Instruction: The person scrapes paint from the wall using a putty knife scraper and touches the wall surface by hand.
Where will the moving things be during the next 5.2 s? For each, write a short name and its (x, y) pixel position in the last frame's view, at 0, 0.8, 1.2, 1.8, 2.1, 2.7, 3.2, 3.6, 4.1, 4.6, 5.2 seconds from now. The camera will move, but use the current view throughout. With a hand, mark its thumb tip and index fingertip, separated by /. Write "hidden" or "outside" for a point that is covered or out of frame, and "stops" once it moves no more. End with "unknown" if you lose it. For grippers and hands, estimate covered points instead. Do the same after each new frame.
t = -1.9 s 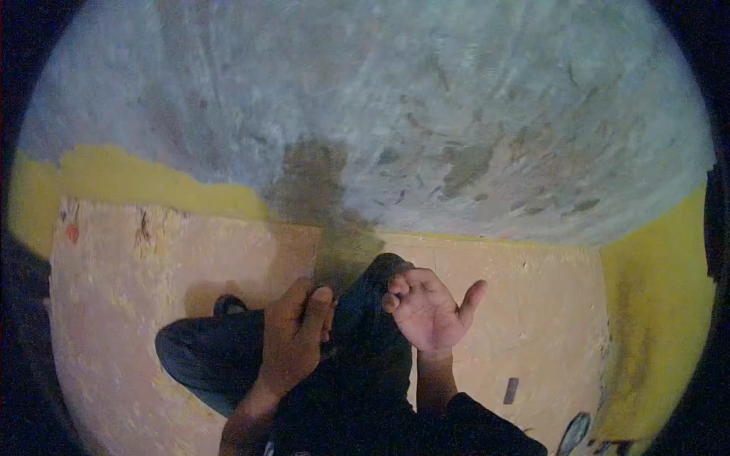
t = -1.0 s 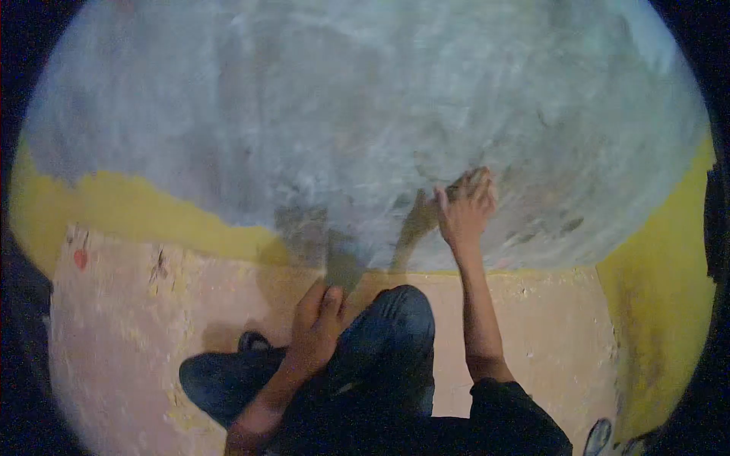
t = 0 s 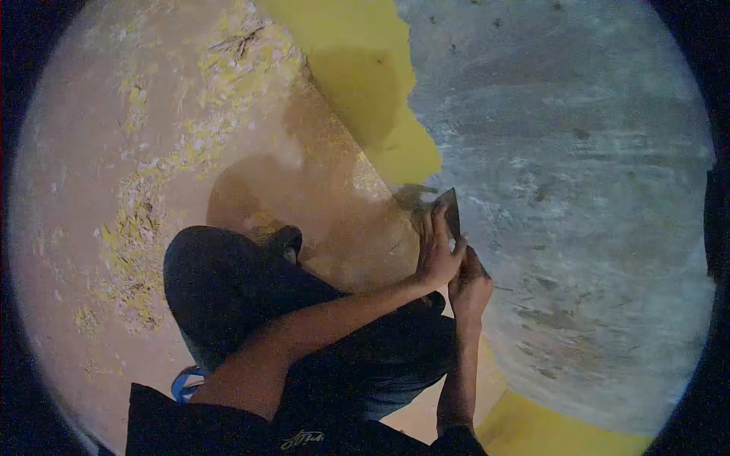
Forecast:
putty knife with yellow handle: (453, 231) (443, 214) (440, 206) (445, 219) (448, 219) (437, 211) (445, 213) (439, 201) (444, 203) (444, 195) (436, 184)
left hand: (463, 234)/(445, 202) (451, 219)/(444, 193) (447, 209)/(437, 183) (452, 219)/(444, 192) (450, 218)/(445, 191) (444, 214)/(438, 189) (447, 211)/(443, 183) (446, 201)/(440, 174) (452, 200)/(442, 170) (452, 193)/(442, 163) (447, 186)/(436, 158)
right hand: (459, 259)/(466, 245) (437, 240)/(451, 230) (436, 233)/(448, 223) (447, 243)/(454, 236) (443, 240)/(452, 233) (440, 238)/(445, 233) (444, 233)/(452, 228) (442, 228)/(452, 223) (447, 225)/(452, 221) (452, 214)/(455, 211) (447, 211)/(450, 211)

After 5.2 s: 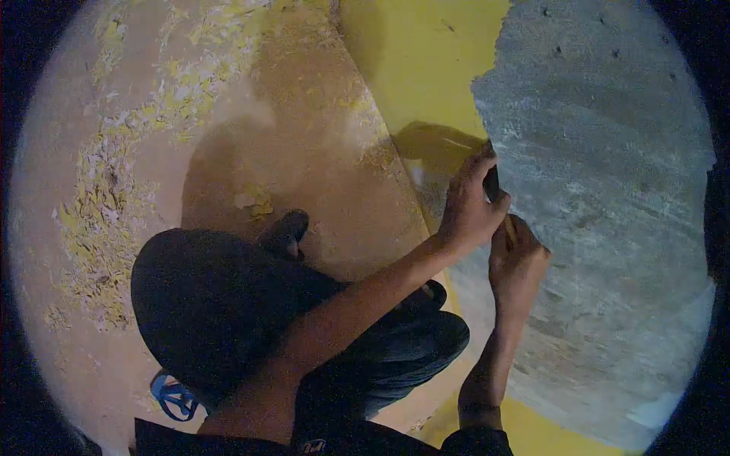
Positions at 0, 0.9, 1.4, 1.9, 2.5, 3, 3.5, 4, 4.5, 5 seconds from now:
putty knife with yellow handle: (494, 193) (482, 228) (465, 215) (457, 220) (446, 220) (444, 219) (442, 216) (444, 213) (443, 212) (447, 217)
left hand: (500, 194)/(496, 161) (490, 229)/(476, 195) (466, 216)/(464, 192) (457, 225)/(462, 199) (451, 223)/(454, 193) (443, 217)/(446, 188) (446, 213)/(449, 184) (447, 214)/(449, 188) (447, 215)/(449, 190) (449, 219)/(455, 189)
right hand: (506, 229)/(508, 229) (494, 254)/(494, 241) (456, 242)/(471, 241) (442, 242)/(456, 242) (433, 237)/(444, 225) (432, 232)/(441, 223) (431, 231)/(442, 222) (435, 233)/(439, 229) (431, 239)/(436, 234) (440, 232)/(443, 227)

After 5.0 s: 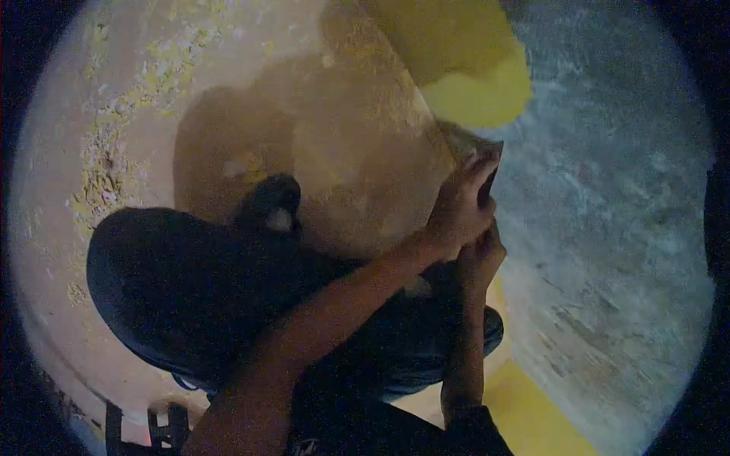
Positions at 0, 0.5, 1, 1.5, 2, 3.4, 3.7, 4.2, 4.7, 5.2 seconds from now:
putty knife with yellow handle: (485, 194) (479, 188) (476, 179) (479, 182) (479, 180) (468, 181) (465, 172) (456, 168) (460, 169) (469, 174)
left hand: (488, 196)/(496, 157) (486, 184)/(493, 148) (486, 183)/(486, 148) (481, 187)/(482, 150) (484, 185)/(485, 149) (468, 188)/(474, 139) (460, 180)/(470, 132) (456, 173)/(466, 127) (458, 180)/(467, 131) (468, 185)/(479, 138)
right hand: (474, 213)/(480, 206) (466, 208)/(477, 202) (469, 208)/(473, 206) (468, 214)/(471, 210) (471, 212)/(475, 206) (452, 210)/(462, 197) (449, 199)/(458, 189) (443, 195)/(460, 180) (447, 200)/(460, 190) (459, 204)/(463, 196)

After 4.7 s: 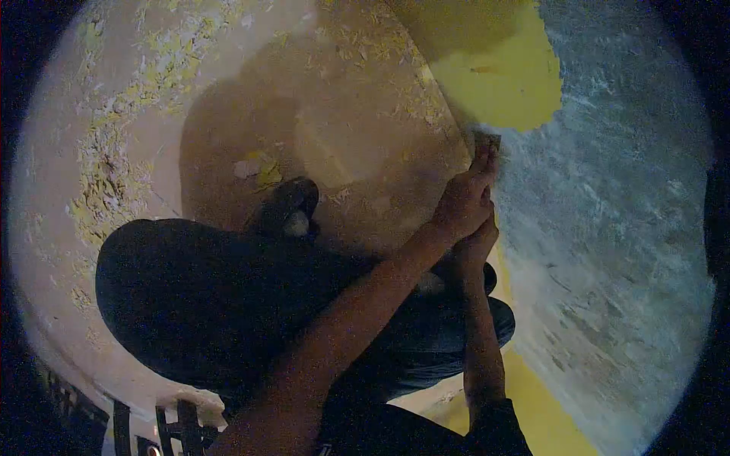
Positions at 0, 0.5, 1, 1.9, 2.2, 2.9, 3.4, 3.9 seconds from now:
putty knife with yellow handle: (482, 177) (492, 183) (504, 186) stops
left hand: (480, 188)/(493, 140) (491, 194)/(506, 149) (504, 194)/(520, 150) (512, 187)/(520, 137) (513, 197)/(518, 146) (514, 192)/(521, 137) (511, 193)/(520, 140) (510, 197)/(514, 142)
right hand: (467, 207)/(480, 196) (480, 211)/(482, 202) (485, 212)/(491, 210) (494, 212)/(498, 208) (502, 221)/(506, 226) (500, 217)/(505, 227) stops

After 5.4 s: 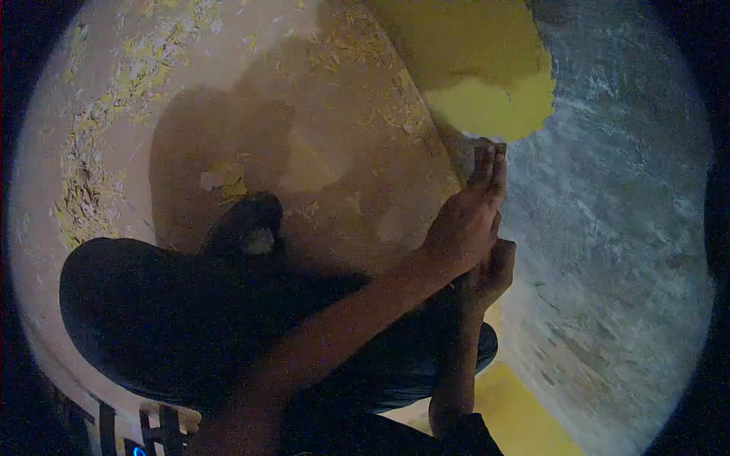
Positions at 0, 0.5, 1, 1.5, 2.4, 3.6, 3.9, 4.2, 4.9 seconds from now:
putty knife with yellow handle: (488, 201) (488, 201) (490, 204) (493, 203) (497, 204) (483, 445) (464, 452) outside outside
left hand: (491, 211)/(496, 151) (491, 211)/(495, 153) (491, 216)/(502, 159) (494, 215)/(501, 156) (509, 204)/(509, 155) outside/(567, 444) outside/(579, 439) outside (552, 455)/(543, 438)
right hand: (479, 236)/(482, 249) (477, 237)/(483, 252) (479, 242)/(485, 254) (479, 239)/(487, 252) (488, 242)/(497, 241) outside/(459, 450) outside outside outside

